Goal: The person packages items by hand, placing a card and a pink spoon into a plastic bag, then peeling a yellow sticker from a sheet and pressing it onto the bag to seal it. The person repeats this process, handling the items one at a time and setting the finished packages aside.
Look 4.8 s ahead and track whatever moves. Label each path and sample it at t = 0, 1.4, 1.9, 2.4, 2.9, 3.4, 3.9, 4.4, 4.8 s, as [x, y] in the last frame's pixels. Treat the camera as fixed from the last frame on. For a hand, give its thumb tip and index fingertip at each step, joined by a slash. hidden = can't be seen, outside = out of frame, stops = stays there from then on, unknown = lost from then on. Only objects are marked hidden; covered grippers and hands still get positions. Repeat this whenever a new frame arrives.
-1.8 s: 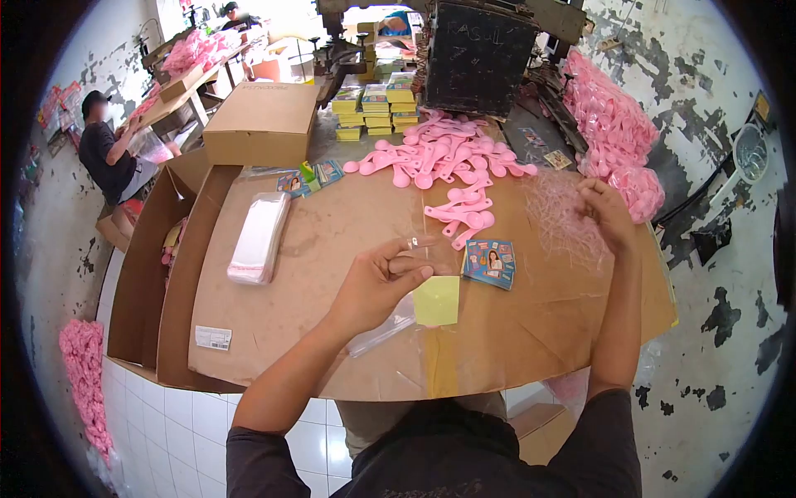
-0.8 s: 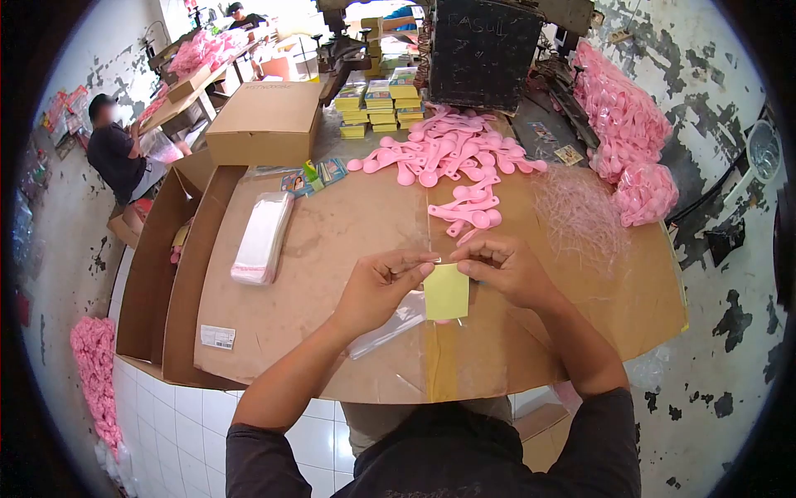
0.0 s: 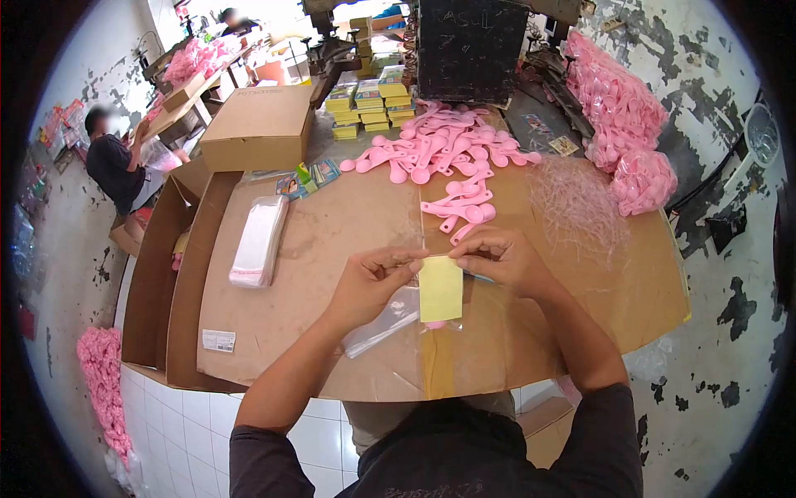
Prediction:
clear plastic bag: [388, 321] [392, 306] [393, 305] [393, 301] [405, 306] [402, 299] [403, 293] [408, 304] [405, 308]
blue picture card with yellow back: hidden [488, 252] [438, 296] [467, 250] [443, 277] [409, 293] [410, 285] [412, 303] [408, 309]
pink plastic spoon: [450, 210] [450, 210] [450, 210] [450, 210] [450, 210] [448, 211] [444, 220] [437, 237] [413, 307]
left hand: [417, 267]/[426, 253] [403, 278]/[400, 264] [403, 272]/[402, 265] [409, 264]/[407, 245] [431, 280]/[432, 251] [417, 263]/[418, 245] [413, 260]/[416, 241] [415, 266]/[422, 250] [415, 266]/[426, 245]
right hand: [462, 261]/[452, 257] [504, 242]/[499, 230] [456, 289]/[450, 280] [478, 244]/[474, 231] [456, 267]/[451, 252] [459, 224]/[455, 207] [440, 201]/[438, 179] [449, 220]/[449, 192] [436, 258]/[425, 244]

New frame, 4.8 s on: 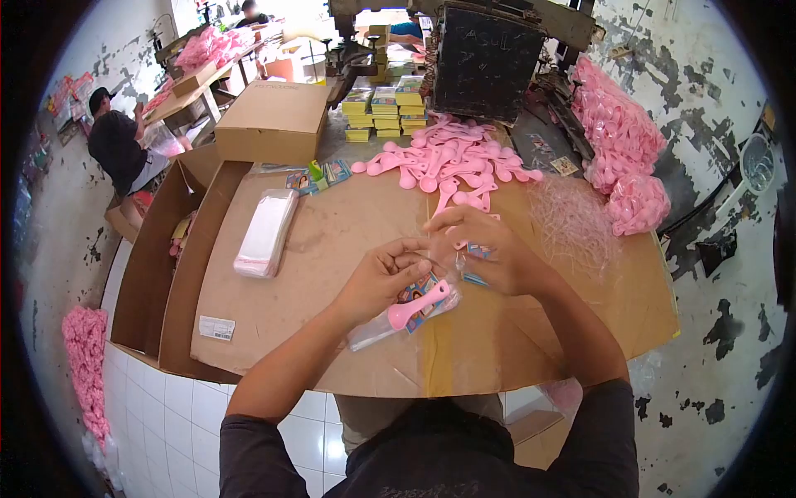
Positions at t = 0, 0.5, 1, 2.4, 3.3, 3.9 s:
clear plastic bag: [413, 305] [421, 281] [426, 299] [438, 289] [449, 291] [440, 274]
blue picture card with yellow back: [419, 304] [424, 305] [430, 306] [439, 290] [449, 289] [442, 269]
left hand: [427, 264]/[436, 247] [435, 275]/[440, 242] [429, 276]/[428, 244] [427, 258]/[427, 232] [426, 266]/[434, 257] [426, 249]/[431, 234]
right hand: [450, 257]/[441, 243] [455, 247]/[456, 235] [443, 257]/[444, 240] [456, 271]/[445, 256] [473, 262]/[463, 261] [465, 275]/[451, 252]

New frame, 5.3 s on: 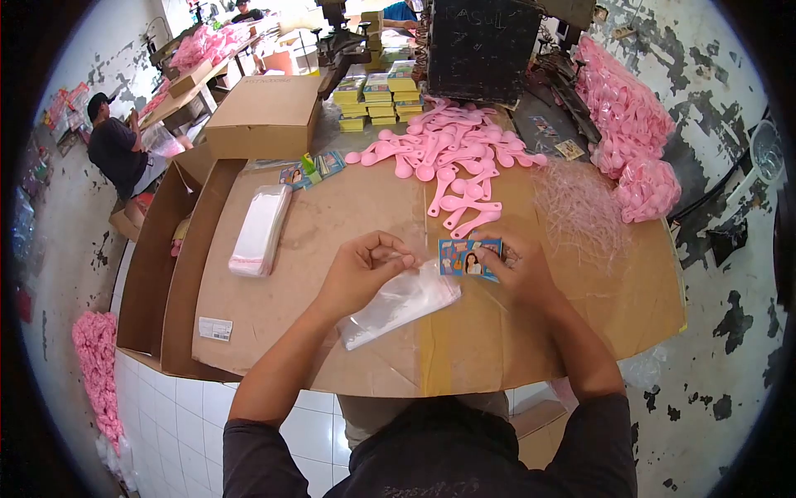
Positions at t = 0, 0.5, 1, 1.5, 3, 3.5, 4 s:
clear plastic bag: [394, 300] [398, 303] [405, 306] [409, 303] [406, 308] [409, 307] [412, 287]
blue picture card with yellow back: [470, 258] [471, 250] [445, 277] [423, 295] [413, 306] [414, 310] hidden
pink plastic spoon: [470, 205] [470, 205] [470, 205] [470, 205] [462, 243] [414, 307] hidden
left hand: [411, 260]/[409, 249] [421, 272]/[419, 246] [432, 284]/[434, 252] [429, 284]/[433, 258] [427, 280]/[433, 262] [424, 281]/[439, 266] [429, 297]/[437, 252]
right hand: [480, 254]/[477, 239] [485, 247]/[481, 230] [461, 267]/[458, 247] [455, 282]/[446, 270] [488, 217]/[486, 209] [460, 246]/[447, 239] [459, 264]/[456, 252]

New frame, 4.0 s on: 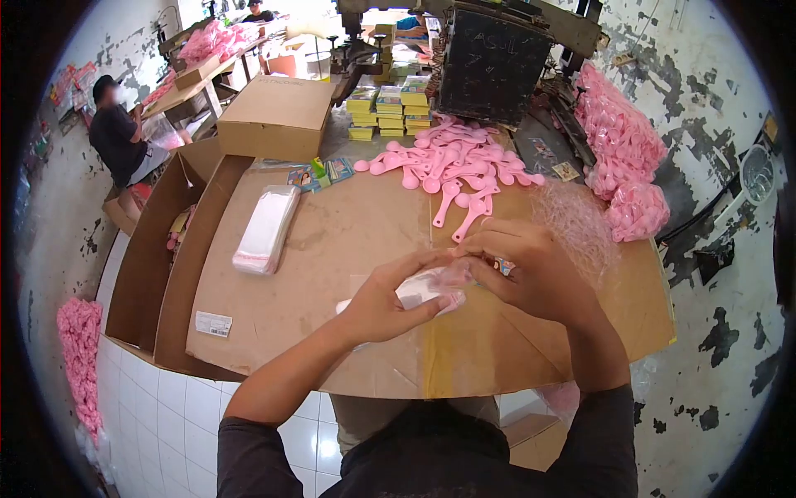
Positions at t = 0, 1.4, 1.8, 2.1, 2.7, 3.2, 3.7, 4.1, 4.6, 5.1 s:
clear plastic bag: [429, 286] [434, 294] [443, 294] [444, 295] [450, 300] [447, 297] [412, 246] hidden hidden hidden
blue picture card with yellow back: hidden [433, 300] [443, 296] [444, 297] [449, 300] [445, 296] [412, 243] hidden hidden hidden
clear plastic bag: hidden [413, 313] [413, 313] [413, 313] [413, 313] [413, 313] [413, 313] [413, 313] [420, 299] [428, 283]
blue picture card with yellow back: [495, 267] [495, 267] [495, 267] [495, 267] [495, 267] [495, 267] [495, 267] [495, 267] [501, 259] [467, 300]
left hand: [441, 298]/[450, 256] [429, 264]/[434, 243] [431, 265]/[435, 246] [433, 270]/[441, 262] [427, 275]/[438, 266] [427, 273]/[438, 262] [391, 249]/[394, 236] [366, 230]/[364, 209] [417, 277]/[415, 266] [416, 262]/[416, 257]
right hand: [474, 267]/[472, 255] [576, 218]/[576, 192] [458, 279]/[450, 256] [463, 273]/[455, 263] [474, 273]/[463, 268] [466, 287]/[456, 266] [489, 247]/[481, 231] [505, 263]/[501, 247] [508, 252]/[506, 249] [469, 296]/[464, 285]

